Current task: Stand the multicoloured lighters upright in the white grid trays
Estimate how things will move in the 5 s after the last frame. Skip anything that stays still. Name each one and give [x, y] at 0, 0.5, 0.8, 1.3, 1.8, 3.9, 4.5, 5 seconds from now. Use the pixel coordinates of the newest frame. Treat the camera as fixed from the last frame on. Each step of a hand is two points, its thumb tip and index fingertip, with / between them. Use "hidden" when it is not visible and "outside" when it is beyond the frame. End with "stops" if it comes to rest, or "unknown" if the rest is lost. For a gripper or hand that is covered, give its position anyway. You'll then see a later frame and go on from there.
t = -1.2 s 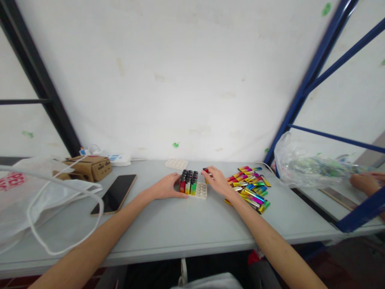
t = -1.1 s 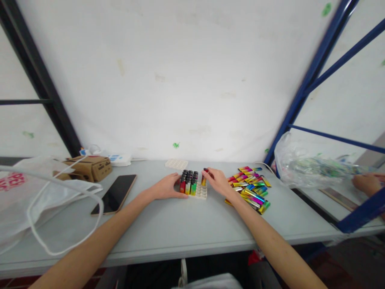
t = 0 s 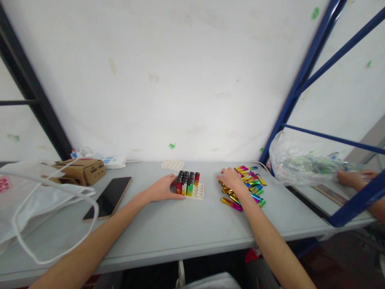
red and gold lighter: hidden [208, 177] [212, 171] [207, 168] [211, 172] [196, 181] stops
right hand: [218, 176]/[221, 174] [212, 178]/[207, 173] [210, 175]/[207, 167] [204, 167]/[201, 171] [205, 170]/[210, 178] unknown

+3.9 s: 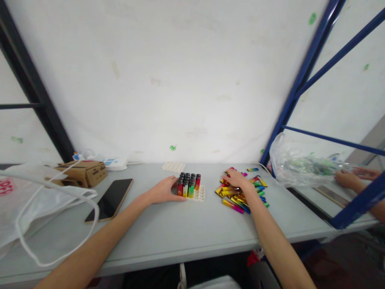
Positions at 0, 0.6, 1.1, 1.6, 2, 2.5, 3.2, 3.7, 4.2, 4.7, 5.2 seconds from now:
blue and gold lighter: [253, 169] hidden hidden [210, 158] [212, 167] [207, 170] [207, 172] [199, 186] stops

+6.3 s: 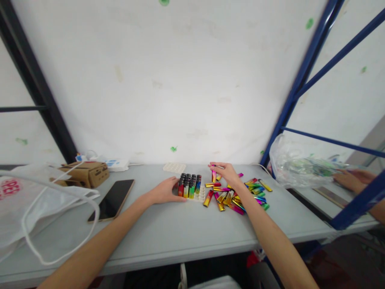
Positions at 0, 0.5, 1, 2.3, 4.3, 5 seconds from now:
pink and gold lighter: [214, 173] [214, 171] [211, 172] [198, 190] stops
red and gold lighter: hidden hidden hidden hidden [216, 168] [207, 180]
right hand: [211, 168]/[210, 165] [212, 161]/[212, 173] [211, 162]/[210, 177] [199, 186]/[207, 189] [209, 166]/[213, 175] [203, 174]/[209, 182]

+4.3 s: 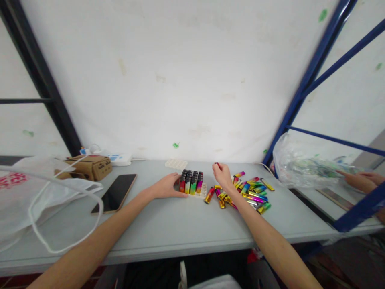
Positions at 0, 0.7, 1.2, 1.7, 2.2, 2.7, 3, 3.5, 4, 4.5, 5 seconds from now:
red and gold lighter: [218, 165] [209, 177] [201, 184] stops
red and gold lighter: hidden hidden hidden hidden hidden [219, 175] [220, 170] [214, 167] [216, 167] [213, 167] [207, 172]
right hand: [211, 163]/[215, 172] [205, 171]/[211, 178] [202, 183]/[206, 187] [201, 185]/[207, 187] [204, 178]/[210, 183] [218, 171]/[222, 173] [220, 171]/[218, 167] [211, 162]/[210, 163] [209, 165]/[214, 174] [207, 165]/[210, 172] [204, 171]/[208, 176]

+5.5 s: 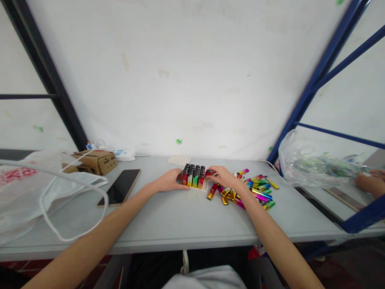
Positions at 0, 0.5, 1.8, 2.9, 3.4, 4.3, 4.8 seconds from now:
pink and gold lighter: hidden hidden [222, 162] [217, 164] [210, 176] [206, 176] [206, 176]
red and gold lighter: [212, 191] [212, 191] [212, 191] [212, 191] [212, 191] [212, 191] [219, 183]
right hand: [207, 176]/[206, 175] [215, 176]/[212, 173] [221, 159]/[223, 163] [212, 162]/[215, 169] [208, 172]/[215, 178] [209, 180]/[213, 181] [215, 178]/[214, 172]

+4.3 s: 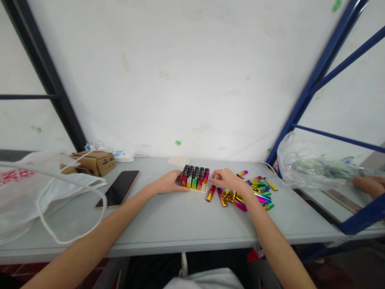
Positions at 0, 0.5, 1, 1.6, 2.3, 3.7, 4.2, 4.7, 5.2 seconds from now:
red and gold lighter: [211, 193] [218, 184] [217, 169] [220, 166] [213, 173] [206, 180] stops
pink and gold lighter: [222, 197] [222, 197] [222, 197] [222, 197] [222, 197] [222, 198] [213, 177] [221, 169] [218, 166]
right hand: [209, 181]/[212, 183] [214, 179]/[213, 174] [215, 161]/[213, 162] [214, 164]/[219, 173] [209, 166]/[210, 171] [215, 192]/[218, 186] [213, 170]/[211, 169] [218, 160]/[217, 162] [210, 163]/[210, 171]

